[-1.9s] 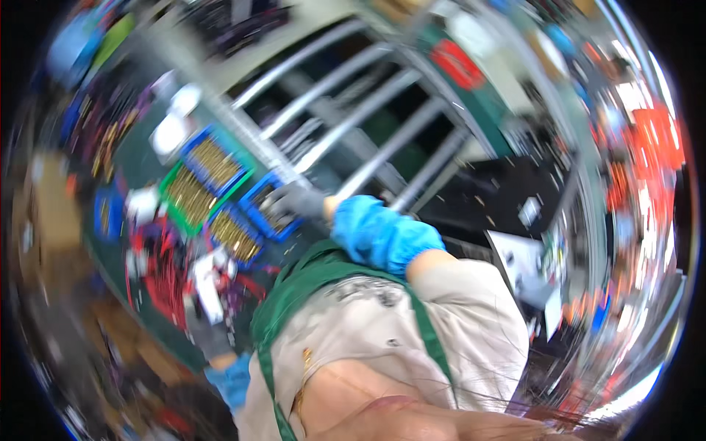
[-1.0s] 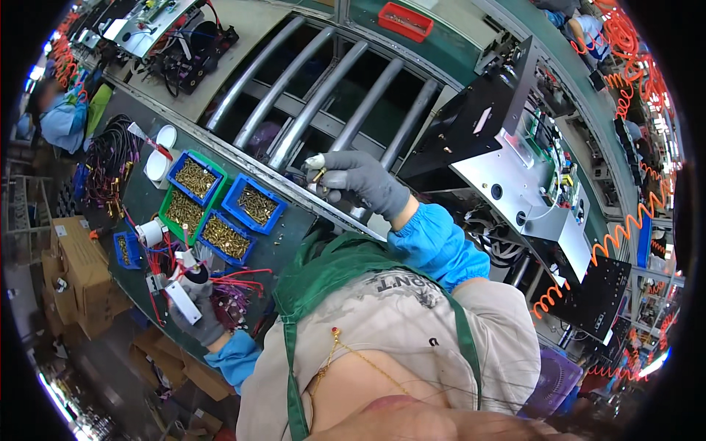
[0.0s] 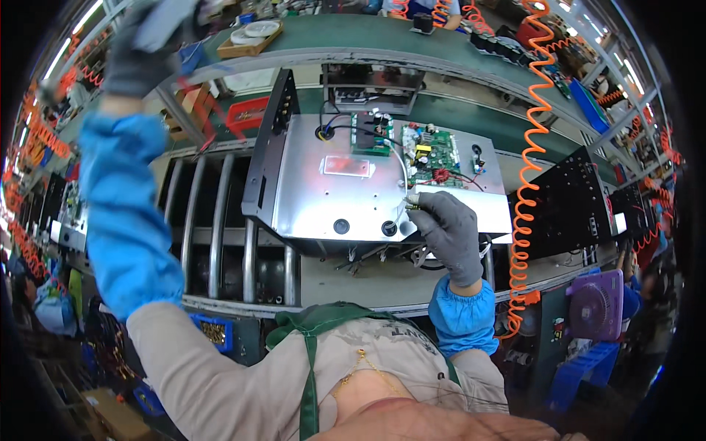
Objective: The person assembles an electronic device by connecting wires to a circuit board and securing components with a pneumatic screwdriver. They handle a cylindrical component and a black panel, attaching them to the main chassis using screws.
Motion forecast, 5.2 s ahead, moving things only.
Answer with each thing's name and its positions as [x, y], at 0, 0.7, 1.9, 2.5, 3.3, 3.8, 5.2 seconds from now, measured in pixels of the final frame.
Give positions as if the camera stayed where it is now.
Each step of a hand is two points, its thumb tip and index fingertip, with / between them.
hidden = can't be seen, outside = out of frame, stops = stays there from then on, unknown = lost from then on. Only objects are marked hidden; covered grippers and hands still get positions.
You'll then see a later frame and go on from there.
black rectangular module with red wires: [163, 22] [353, 121] [352, 143] [356, 151] [356, 158] [359, 162] hidden
white cylindrical capacitor: [141, 285] [372, 88] [370, 92] [369, 94] [373, 98] [373, 93] [379, 99]
small bunch of brass screws: [410, 204] [424, 207] hidden hidden hidden hidden hidden
left hand: [145, 9]/outside [365, 96]/[374, 96] [368, 121]/[364, 122] [371, 130]/[347, 134] [370, 140]/[345, 137] [362, 128]/[362, 124] [382, 118]/[365, 123]
right hand: [415, 214]/[416, 201] [426, 217]/[426, 205] [379, 139]/[377, 137] [390, 125]/[382, 115] [385, 136]/[381, 123] [381, 123]/[371, 108] [346, 156]/[341, 145]

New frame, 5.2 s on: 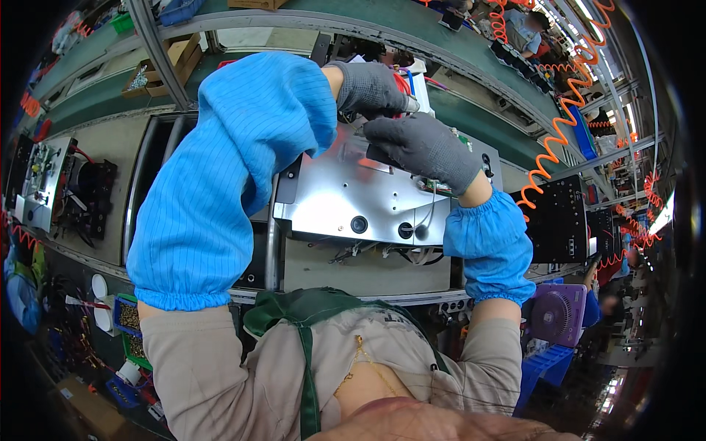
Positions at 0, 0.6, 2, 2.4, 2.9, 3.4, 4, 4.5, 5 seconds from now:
black rectangular module with red wires: hidden hidden [372, 152] [350, 150] [377, 157] [373, 153] [391, 145] [392, 141] [381, 161]
white cylindrical capacitor: [415, 90] [415, 91] [437, 112] [424, 103] [441, 114] [426, 107] [435, 106] [436, 102] [421, 109]
pneumatic screwdriver: hidden hidden hidden hidden [506, 346] [509, 185] [495, 163] [528, 134] [515, 61]
gray switch block with red wires: hidden hidden hidden hidden hidden hidden [370, 80] [367, 78] [354, 79]
left hand: [421, 115]/[391, 111] [389, 121]/[384, 109] [395, 101]/[379, 107] [376, 95]/[362, 101] [400, 110]/[374, 115] [408, 105]/[393, 110] [397, 119]/[397, 108] [398, 113]/[401, 101] [386, 131]/[380, 120]
right hand: [378, 149]/[374, 135] [377, 146]/[371, 133] [410, 319]/[416, 307] [436, 319]/[440, 318] [511, 350]/[526, 340] [516, 161]/[532, 145] [490, 185]/[484, 103] [494, 146]/[485, 124] [460, 56]/[459, 55]

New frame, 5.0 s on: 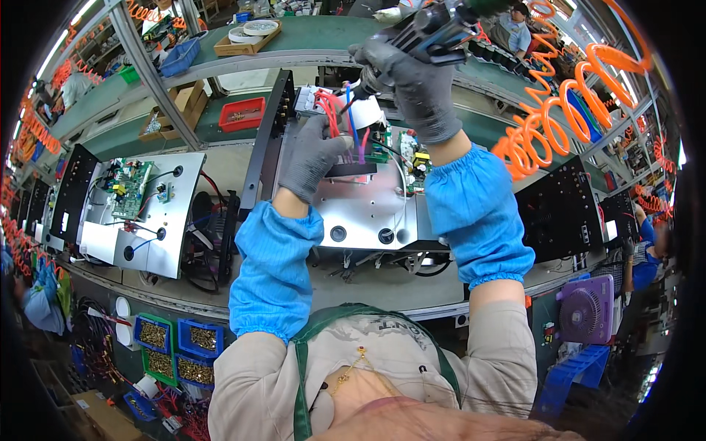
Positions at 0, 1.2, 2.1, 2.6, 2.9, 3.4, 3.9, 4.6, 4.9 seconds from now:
pneumatic screwdriver: [425, 35] [470, 92] [442, 98] [405, 90] [406, 90] [352, 70] [381, 83] [338, 73] [337, 77]
left hand: [349, 140]/[345, 131] [339, 136]/[350, 128] [341, 144]/[349, 136] [344, 147]/[351, 138] [345, 149]/[350, 140] [338, 150]/[341, 141] [343, 153]/[347, 138] [334, 180]/[323, 154] [335, 176]/[327, 157]
right hand: [369, 51]/[373, 51] [427, 108]/[416, 99] [405, 107]/[397, 101] [384, 96]/[372, 99] [382, 95]/[373, 92] [332, 103]/[340, 81] [346, 106]/[355, 96] [307, 92]/[307, 94] [303, 109]/[307, 105]

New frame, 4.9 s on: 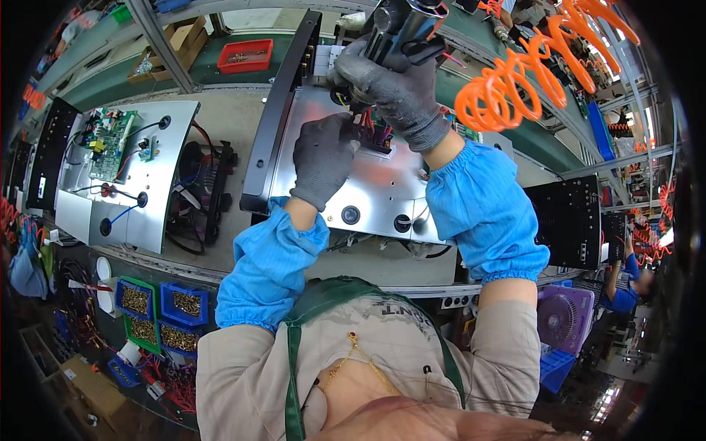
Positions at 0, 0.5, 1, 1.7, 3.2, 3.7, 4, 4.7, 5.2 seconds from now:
pneumatic screwdriver: [395, 35] [394, 38] [392, 38] [388, 35] [481, 73] [464, 63] [468, 64] [452, 60] [462, 59]
left hand: [354, 145]/[348, 122] [351, 143]/[347, 128] [351, 146]/[344, 120] [342, 146]/[343, 117] [335, 146]/[345, 118] stops
right hand: [342, 65]/[346, 62] [344, 71]/[344, 63] [340, 74]/[341, 64] [342, 65]/[343, 57] [429, 84]/[422, 85] [412, 89]/[418, 64] [410, 90]/[413, 67] [406, 90]/[406, 70] [415, 88]/[413, 71]

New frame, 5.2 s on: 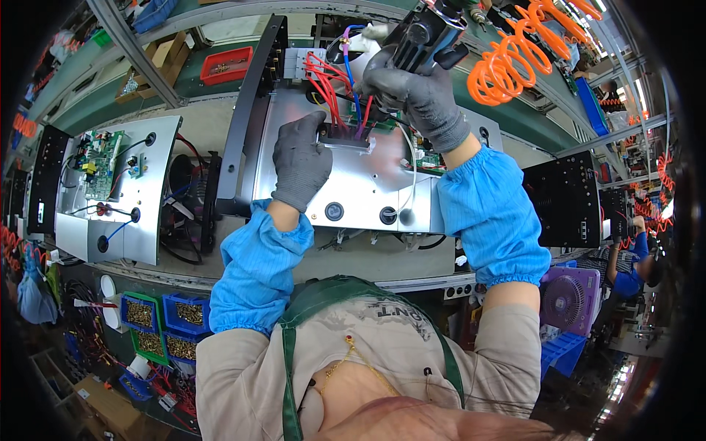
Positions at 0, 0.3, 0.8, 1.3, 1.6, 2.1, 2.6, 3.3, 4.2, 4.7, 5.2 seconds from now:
white cylindrical capacitor: [360, 60] [360, 60] [366, 69] [360, 168] [351, 188] stops
pneumatic screwdriver: [421, 42] [471, 102] [468, 92] [472, 85] [472, 93] [500, 100] [489, 94] [500, 91] [482, 102] [495, 106] [534, 196]
left hand: [315, 146]/[322, 117] [314, 136]/[317, 107] [380, 44]/[356, 34] [326, 204]/[331, 209] [328, 236]/[335, 215] [346, 243]/[336, 213] [199, 345]/[183, 344] [183, 346]/[182, 348] [164, 357]/[162, 352] [281, 259]/[294, 244] [337, 219]/[357, 217]
right hand: [376, 78]/[374, 62] [422, 124]/[426, 117] [432, 107]/[428, 99] [447, 89]/[446, 83] [449, 95]/[444, 87] [465, 112]/[451, 101] [460, 101]/[457, 103] [469, 99]/[459, 98] [453, 119]/[448, 88] [459, 122]/[451, 105] [547, 198]/[516, 171]

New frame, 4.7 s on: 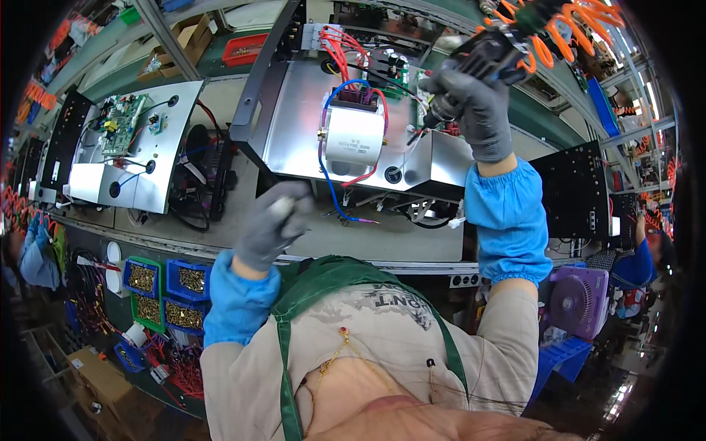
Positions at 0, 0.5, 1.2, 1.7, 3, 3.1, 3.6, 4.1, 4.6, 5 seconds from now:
pneumatic screwdriver: [483, 62] [524, 131] [531, 142] [528, 142] [462, 60] [452, 57] [424, 48] [424, 41] [432, 47] [434, 47]
left hand: [281, 206]/[296, 194] [338, 168]/[358, 170] [347, 165]/[363, 176] [342, 167]/[358, 170] [342, 167]/[356, 112] [342, 165]/[356, 112] [350, 158]/[359, 108] stops
right hand: [451, 74]/[444, 64] [536, 132]/[503, 107] [522, 148]/[500, 127] [514, 143]/[486, 130] [416, 71]/[413, 66] [404, 77]/[405, 61] [383, 84]/[382, 56] [388, 71]/[387, 59] stops

